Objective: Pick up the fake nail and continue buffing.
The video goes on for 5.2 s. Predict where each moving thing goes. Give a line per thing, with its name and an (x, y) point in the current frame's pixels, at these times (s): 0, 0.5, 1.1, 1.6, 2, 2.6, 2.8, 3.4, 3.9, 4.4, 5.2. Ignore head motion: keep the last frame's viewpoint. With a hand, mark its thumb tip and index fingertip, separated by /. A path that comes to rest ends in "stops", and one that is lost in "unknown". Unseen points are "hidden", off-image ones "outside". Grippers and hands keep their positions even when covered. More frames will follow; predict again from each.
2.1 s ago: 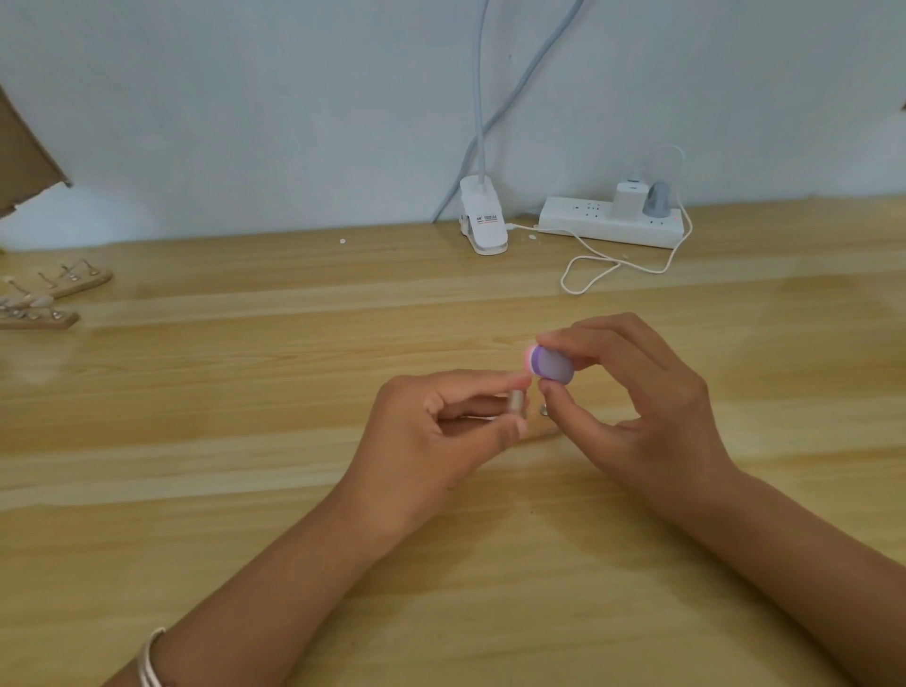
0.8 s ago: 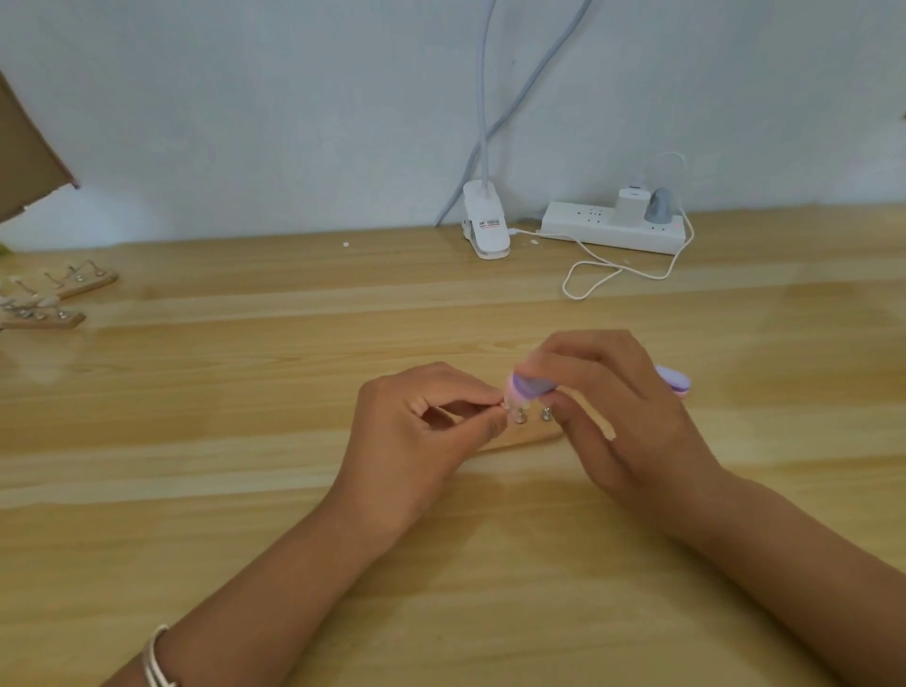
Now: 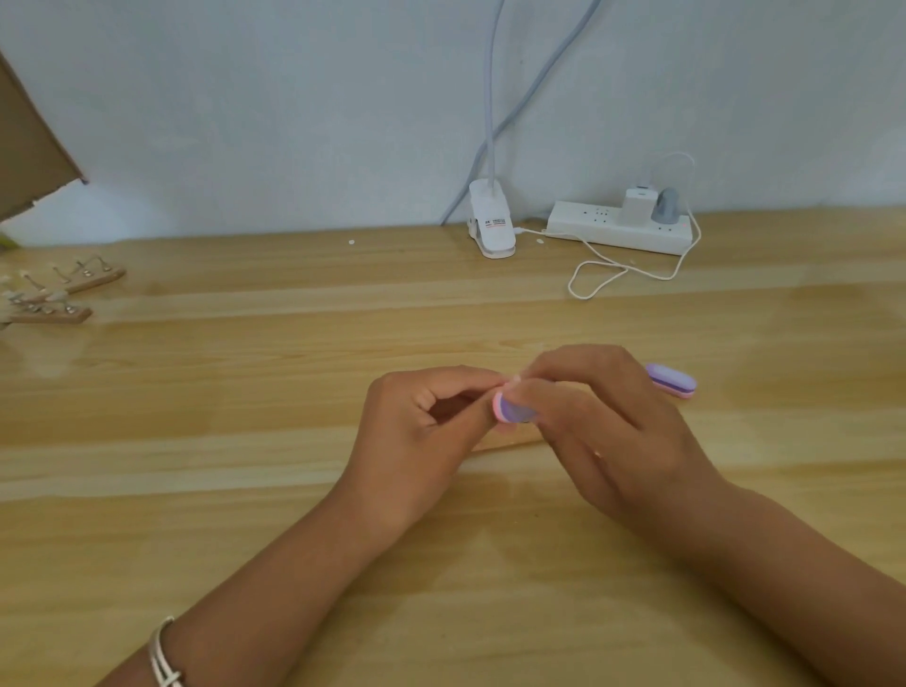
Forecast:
purple and pink nail buffer: (514, 407) (543, 375) (522, 404) (546, 391) (529, 409) (540, 396) (519, 420) (547, 393) (600, 401) (598, 422) (613, 390)
left hand: (516, 393)/(526, 387) (513, 393)/(525, 388) (503, 390)/(519, 422) (501, 394)/(511, 430) (504, 397)/(513, 434) (503, 399)/(506, 437) (505, 403)/(509, 440) (502, 388)/(519, 418) (516, 406)/(530, 410) (523, 417)/(527, 395) (527, 409)/(516, 368)
right hand: (549, 387)/(514, 373) (569, 374)/(541, 354) (556, 388)/(524, 381) (562, 383)/(546, 365) (557, 392)/(532, 382) (569, 379)/(541, 372) (560, 388)/(519, 394) (564, 387)/(548, 369) (562, 411)/(545, 380) (520, 420)/(548, 421) (533, 387)/(529, 370)

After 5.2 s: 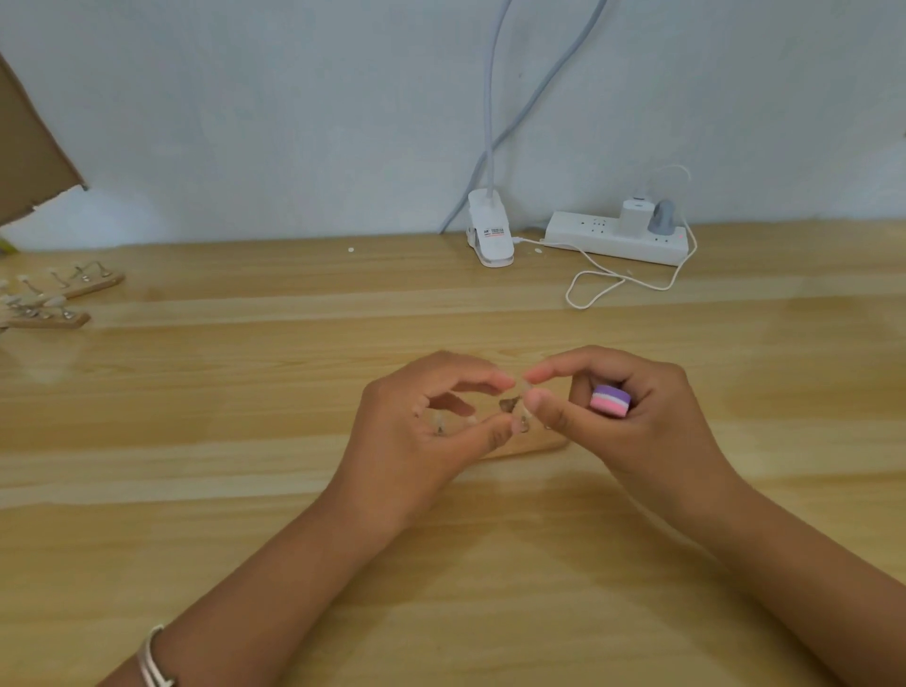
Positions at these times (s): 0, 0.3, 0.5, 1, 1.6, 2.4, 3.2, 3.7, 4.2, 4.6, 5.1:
purple and pink nail buffer: (610, 401) (582, 413) (570, 424) (569, 435) (607, 427) (536, 394) (529, 404) (513, 427) (517, 420) (530, 400) (533, 400)
fake nail on metal holder: (514, 395) (513, 417) (507, 420) stops
fake nail on metal holder: (523, 422) (523, 422) (523, 422) (523, 422) (527, 419) (509, 410) (506, 411) (495, 410) (498, 402) (501, 396) (505, 405)
left hand: (525, 419)/(514, 378) (504, 460)/(486, 412) (500, 460)/(487, 415) (501, 459)/(488, 411) (517, 466)/(508, 393) (512, 407)/(514, 409) (500, 408)/(520, 411) (497, 406)/(516, 408) (500, 407)/(519, 410) (495, 402)/(518, 421) (495, 410)/(523, 434)
right hand: (531, 398)/(527, 381) (512, 412)/(513, 407) (507, 419)/(502, 404) (501, 436)/(495, 398) (524, 433)/(516, 402) (537, 405)/(510, 367) (547, 399)/(535, 381) (536, 408)/(517, 398) (540, 407)/(525, 392) (548, 395)/(535, 379) (555, 390)/(536, 382)

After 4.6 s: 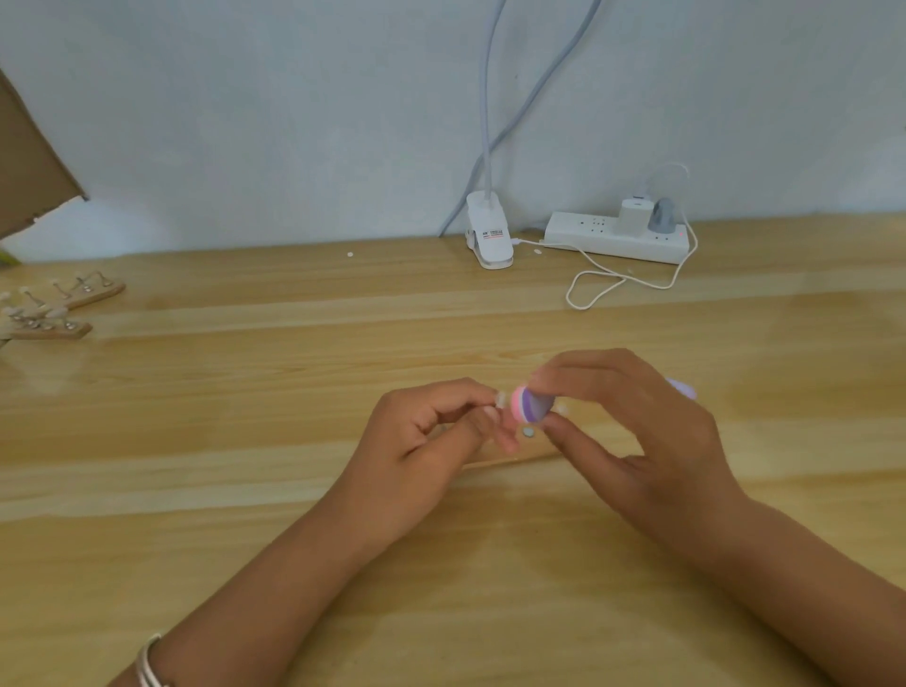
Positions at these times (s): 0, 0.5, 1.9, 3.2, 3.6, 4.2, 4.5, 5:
purple and pink nail buffer: (531, 404) (534, 404) (497, 442) (561, 382) (547, 396) (567, 381) (528, 422) (557, 382)
fake nail on metal holder: (500, 401) (503, 411) hidden (500, 415) (501, 426) (522, 419) (519, 417) (513, 413)
left hand: (495, 407)/(519, 425) (495, 415)/(524, 438) (503, 430)/(513, 464) (498, 424)/(491, 462) (494, 439)/(486, 468) (511, 422)/(522, 449) (515, 425)/(527, 427) (505, 418)/(521, 422)
right hand: (549, 398)/(535, 383) (556, 393)/(537, 386) (537, 405)/(500, 400) (578, 379)/(556, 357) (571, 388)/(551, 368) (590, 378)/(559, 363) (566, 405)/(525, 395) (574, 383)/(552, 362)

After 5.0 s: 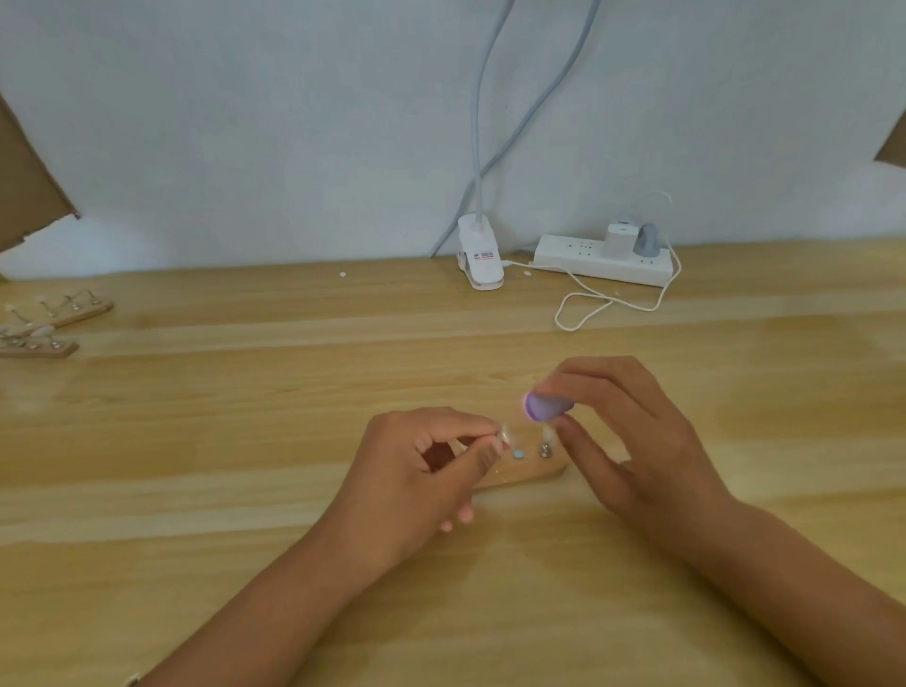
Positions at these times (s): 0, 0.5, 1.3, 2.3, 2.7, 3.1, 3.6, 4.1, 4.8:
purple and pink nail buffer: (546, 405) (509, 451) (541, 414) (527, 432) (531, 426) (554, 400) (536, 412) (504, 459) (510, 464)
fake nail on metal holder: (504, 436) (501, 437) (495, 439) (489, 459) (498, 435) (506, 445) (504, 443) (502, 437) (500, 430)
left hand: (496, 441)/(511, 445) (494, 438)/(508, 456) (488, 440)/(495, 482) (487, 465)/(468, 498) (496, 436)/(508, 474) (498, 455)/(515, 458) (505, 451)/(517, 453) (508, 450)/(509, 444) (507, 444)/(508, 447)
right hand: (563, 405)/(541, 385) (535, 432)/(512, 422) (568, 406)/(542, 393) (557, 417)/(527, 410) (560, 415)/(531, 404) (574, 404)/(544, 389) (554, 411)/(523, 379) (544, 430)/(505, 425) (544, 437)/(511, 435)

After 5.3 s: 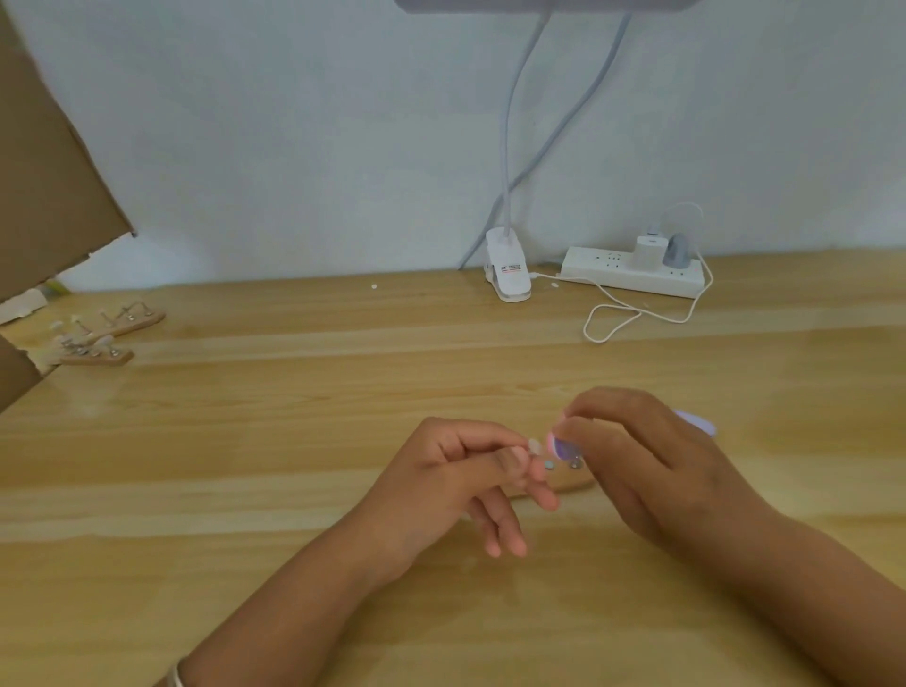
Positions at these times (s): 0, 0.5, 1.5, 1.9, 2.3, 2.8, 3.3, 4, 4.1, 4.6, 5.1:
purple and pink nail buffer: (562, 445) (555, 462) (530, 480) (555, 431) (627, 444) (622, 473) (628, 471) (641, 467) (643, 467) (644, 445) (558, 444)
fake nail on metal holder: (534, 446) (531, 455) (517, 445) (514, 435) (535, 454) (537, 460) (538, 456) (543, 461) (544, 462) (551, 454) (533, 445)
left hand: (531, 451)/(548, 477) (530, 455)/(538, 498) (514, 454)/(514, 487) (511, 447)/(504, 480) (530, 459)/(528, 500) (532, 456)/(538, 499) (533, 457)/(545, 486) (535, 460)/(550, 487) (541, 457)/(553, 489) (540, 452)/(553, 474) (528, 454)/(543, 446)
right hand: (606, 430)/(564, 426) (578, 445)/(553, 431) (559, 454)/(527, 448) (582, 423)/(555, 404) (621, 456)/(597, 454) (546, 458)/(542, 459) (551, 461)/(539, 448) (552, 465)/(547, 460) (547, 467)/(554, 466) (549, 470)/(559, 431) (566, 448)/(535, 420)

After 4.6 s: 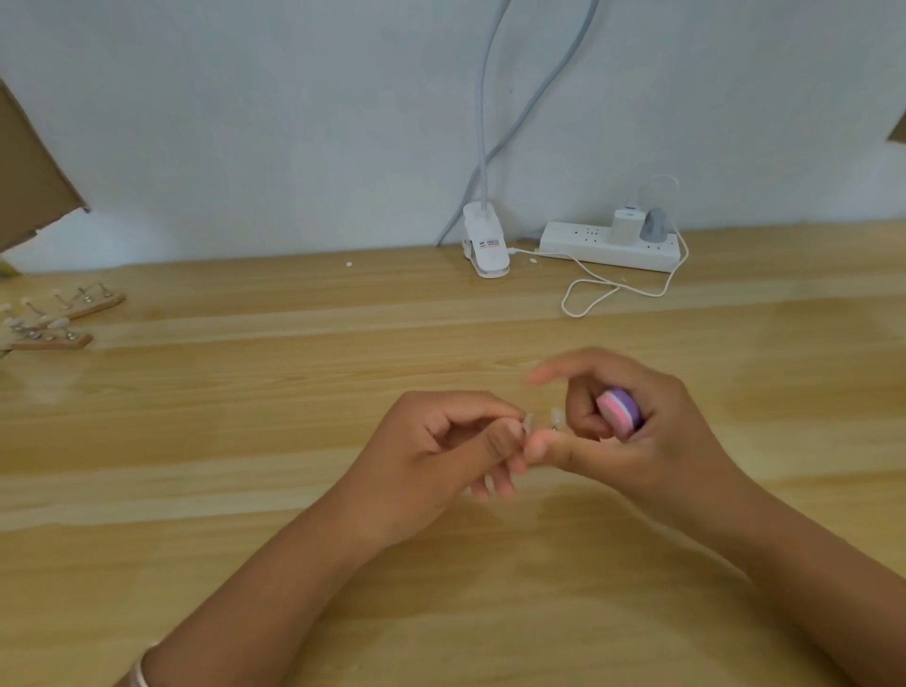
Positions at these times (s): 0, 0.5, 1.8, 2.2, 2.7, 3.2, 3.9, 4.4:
purple and pink nail buffer: (619, 412) (534, 414) (506, 442) (522, 427) (548, 396) (510, 445) (507, 430) (527, 411)
fake nail on metal holder: (527, 425) (510, 416) hidden hidden (500, 404) hidden hidden hidden
left hand: (516, 423)/(529, 444) (504, 426)/(519, 418) (498, 422)/(512, 421) (503, 421)/(515, 422) (500, 409)/(514, 421) (509, 433)/(524, 436) (501, 424)/(506, 419) (502, 424)/(507, 425)
right hand: (525, 440)/(534, 401) (542, 418)/(511, 391) (537, 419)/(509, 408) (548, 412)/(523, 402) (567, 393)/(553, 380) (538, 426)/(514, 404) (547, 416)/(508, 396) (561, 409)/(523, 403)

